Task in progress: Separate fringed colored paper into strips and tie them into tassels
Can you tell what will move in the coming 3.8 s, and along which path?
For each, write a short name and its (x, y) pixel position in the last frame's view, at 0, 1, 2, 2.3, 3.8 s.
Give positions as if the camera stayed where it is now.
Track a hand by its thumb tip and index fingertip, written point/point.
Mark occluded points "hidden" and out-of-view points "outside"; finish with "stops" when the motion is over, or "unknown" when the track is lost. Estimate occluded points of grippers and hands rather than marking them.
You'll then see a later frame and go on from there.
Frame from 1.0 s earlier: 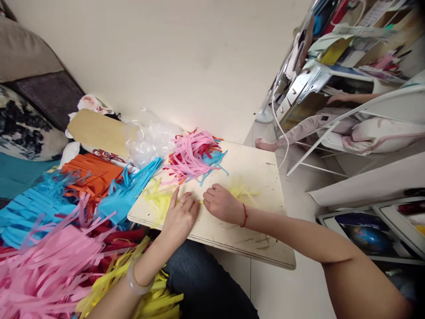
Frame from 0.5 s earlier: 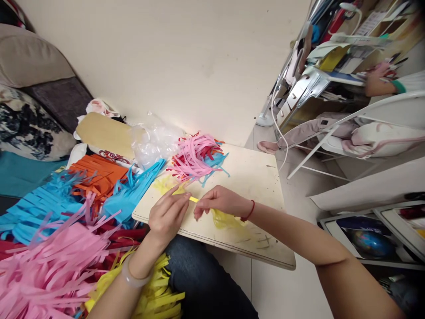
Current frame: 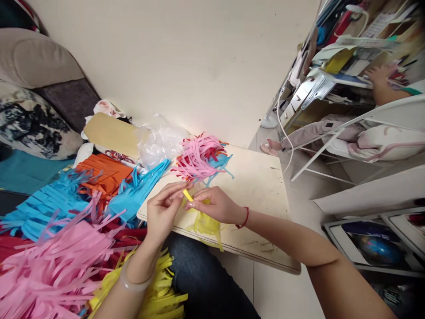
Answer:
yellow fringed paper sheet: (197, 208) (188, 211) (194, 208) (196, 208) (195, 200)
left hand: (184, 194)/(186, 186) (171, 184)/(180, 189) (188, 188)/(192, 190) (189, 188)/(194, 189) (195, 197)/(193, 184)
right hand: (187, 204)/(185, 211) (163, 141)/(163, 138) (191, 186)/(191, 183) (192, 186)/(191, 182) (196, 196)/(194, 186)

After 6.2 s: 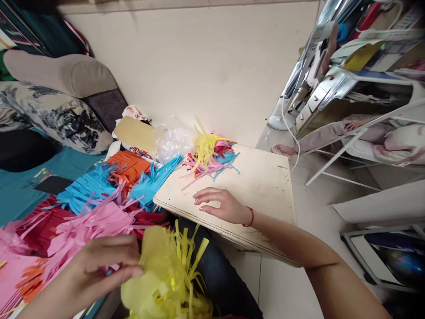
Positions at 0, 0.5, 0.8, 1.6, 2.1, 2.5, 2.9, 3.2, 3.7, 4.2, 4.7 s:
yellow fringed paper sheet: (154, 270) (199, 201) (206, 189) (216, 193) (212, 202) (212, 198) (211, 197) (214, 197) (216, 196) stops
stack of yellow fringed paper: (183, 282) (175, 269) stops
left hand: (141, 268)/(134, 285) (184, 182)/(198, 173) (196, 178)/(203, 172) (214, 210)/(220, 200) (199, 213)/(204, 210) (201, 199)/(195, 205) (199, 189)/(197, 186) (209, 212)/(222, 201) (208, 214)/(220, 200) (209, 200)/(217, 195) (211, 202)/(216, 198)
right hand: (201, 210)/(196, 208) (210, 186)/(203, 192) unknown

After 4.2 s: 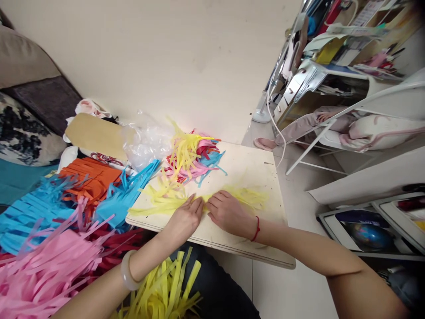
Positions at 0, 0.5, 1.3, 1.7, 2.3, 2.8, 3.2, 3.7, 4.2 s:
left hand: (196, 210)/(204, 201) (199, 212)/(203, 205) (184, 203)/(180, 211) (197, 210)/(202, 196) (198, 208)/(206, 201) (194, 207)/(196, 206) (186, 203)/(185, 207) (188, 203)/(190, 201) (194, 203)/(192, 208)
right hand: (210, 212)/(209, 209) (212, 212)/(212, 211) (210, 196)/(216, 200) (208, 196)/(214, 197) (214, 202)/(213, 203) (214, 202)/(214, 205) (215, 199)/(218, 201) (212, 198)/(211, 197) (217, 203)/(212, 200)

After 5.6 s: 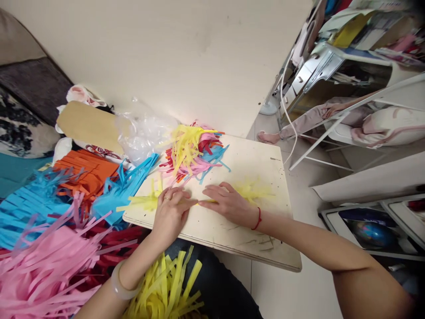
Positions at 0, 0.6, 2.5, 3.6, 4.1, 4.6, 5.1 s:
yellow fringed paper sheet: (199, 202) (206, 199) (145, 241) (171, 221) (171, 221) (171, 220) (176, 217)
left hand: (189, 204)/(195, 201) (198, 203)/(200, 207) (108, 198)/(122, 208) (166, 217)/(171, 211) (172, 218)/(175, 205) (168, 215)/(174, 210) (176, 218)/(180, 208)
right hand: (213, 200)/(203, 200) (208, 200)/(211, 203) (137, 130)/(141, 127) (179, 219)/(178, 214) (179, 221)/(177, 212) (177, 220)/(180, 209) (178, 222)/(180, 206)

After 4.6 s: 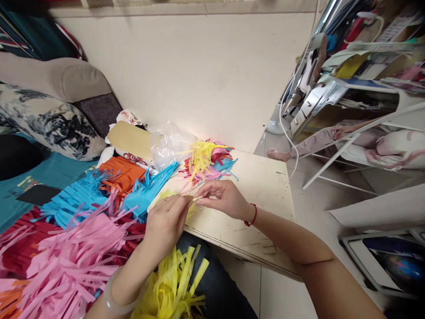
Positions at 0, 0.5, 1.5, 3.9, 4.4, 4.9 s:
yellow fringed paper sheet: (192, 205) (195, 203) (196, 205) (200, 155) stops
left hand: (189, 203)/(193, 201) (194, 206)/(198, 199) (194, 201)/(195, 189) unknown
right hand: (197, 205)/(198, 199) (197, 205)/(198, 198) (198, 200)/(196, 195) (212, 189)/(206, 183) (213, 189)/(207, 184) outside/(157, 276)

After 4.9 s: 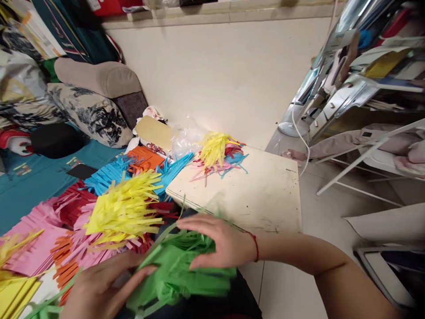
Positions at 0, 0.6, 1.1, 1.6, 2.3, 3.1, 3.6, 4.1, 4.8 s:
stack of green fringed paper: (179, 268) (184, 276) (182, 260) stops
green fringed paper sheet: hidden (173, 246) (212, 218) (219, 187) (222, 193) (223, 197) (220, 197) (225, 197) (226, 193)
left hand: (156, 272)/(152, 266) (164, 245)/(160, 257) (196, 199)/(206, 198) (210, 189)/(212, 173) (210, 200)/(214, 197) (211, 210)/(211, 211) (208, 195)/(206, 196) (215, 209)/(224, 197) (219, 202)/(223, 198)
right hand: (190, 268)/(178, 228) (188, 245)/(188, 227) (214, 186)/(214, 188) (222, 186)/(231, 191) (229, 209)/(224, 202) (231, 206)/(231, 206) (230, 196)/(234, 199) (230, 194)/(234, 197) (228, 204)/(228, 203)

